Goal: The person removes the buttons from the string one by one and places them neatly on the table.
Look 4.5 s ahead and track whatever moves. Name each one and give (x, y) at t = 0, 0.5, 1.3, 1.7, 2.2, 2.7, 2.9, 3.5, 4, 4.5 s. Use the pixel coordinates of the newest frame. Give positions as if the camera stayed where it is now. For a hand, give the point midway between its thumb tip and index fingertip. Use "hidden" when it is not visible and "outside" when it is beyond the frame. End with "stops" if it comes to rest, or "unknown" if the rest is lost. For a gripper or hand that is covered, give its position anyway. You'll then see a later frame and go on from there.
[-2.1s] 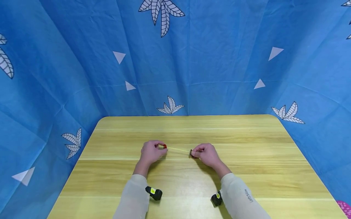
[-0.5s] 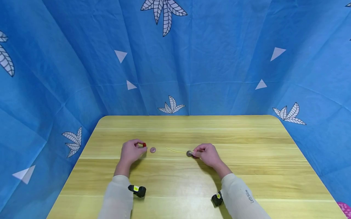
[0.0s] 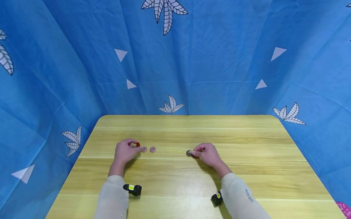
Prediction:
left hand: (143, 146) (138, 148) (139, 148) (140, 148) (147, 141) (156, 138) (162, 139) (174, 143) (181, 148) (185, 151)

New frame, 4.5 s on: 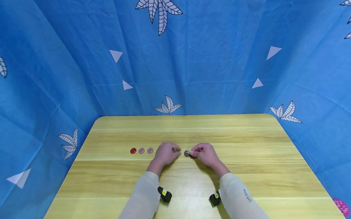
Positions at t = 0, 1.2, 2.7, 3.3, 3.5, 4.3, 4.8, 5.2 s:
gray-brown button: (187, 153) (184, 152) (178, 150) (171, 147) (169, 146) (162, 146) (157, 146) (154, 146)
left hand: (183, 151) (182, 148) (181, 151) (174, 149) (172, 148) (165, 147) (161, 147) (157, 148)

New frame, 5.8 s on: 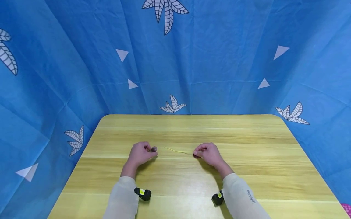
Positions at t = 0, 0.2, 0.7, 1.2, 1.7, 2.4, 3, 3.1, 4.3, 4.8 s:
gray-brown button: (153, 150) (152, 152) (152, 155) (153, 157) stops
yellow string with buttons: (181, 151) (181, 152) (181, 151) (181, 151) (181, 151) (181, 151) (181, 152) (181, 151) (187, 152) (190, 151)
left hand: (155, 153) (155, 154) (155, 157) (155, 158) (155, 158) (155, 158) (159, 152) (162, 150) (188, 151) (192, 154)

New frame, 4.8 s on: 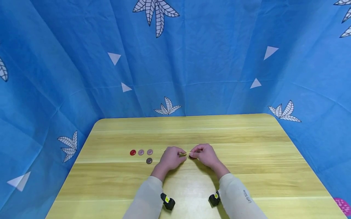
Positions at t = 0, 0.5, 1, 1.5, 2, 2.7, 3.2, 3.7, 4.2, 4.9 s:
dark red button: (191, 157) (191, 157) (191, 156) (193, 154) (182, 154) stops
left hand: (188, 155) (187, 154) (186, 150) (185, 147) (183, 147) (183, 148) (179, 147) (177, 146) (178, 147) (182, 154)
right hand: (191, 154) (191, 154) (190, 155) (191, 154) (193, 153) (186, 159) (187, 156) stops

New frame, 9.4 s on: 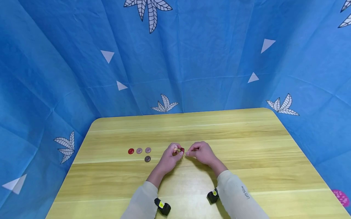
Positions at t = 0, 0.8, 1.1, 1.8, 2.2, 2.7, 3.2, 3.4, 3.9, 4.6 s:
dark red button: (182, 150) (180, 150) (178, 151) (176, 152) (174, 151) (173, 150) (171, 149) (169, 149) (163, 148) (154, 147)
yellow string with buttons: (184, 152) (184, 152) (183, 153) (181, 154) (180, 153) (180, 153) (179, 153) (178, 152) (176, 152) (172, 151)
left hand: (183, 151) (181, 152) (179, 154) (178, 151) (177, 150) (176, 149) (174, 149) (172, 149) (167, 148) (157, 148)

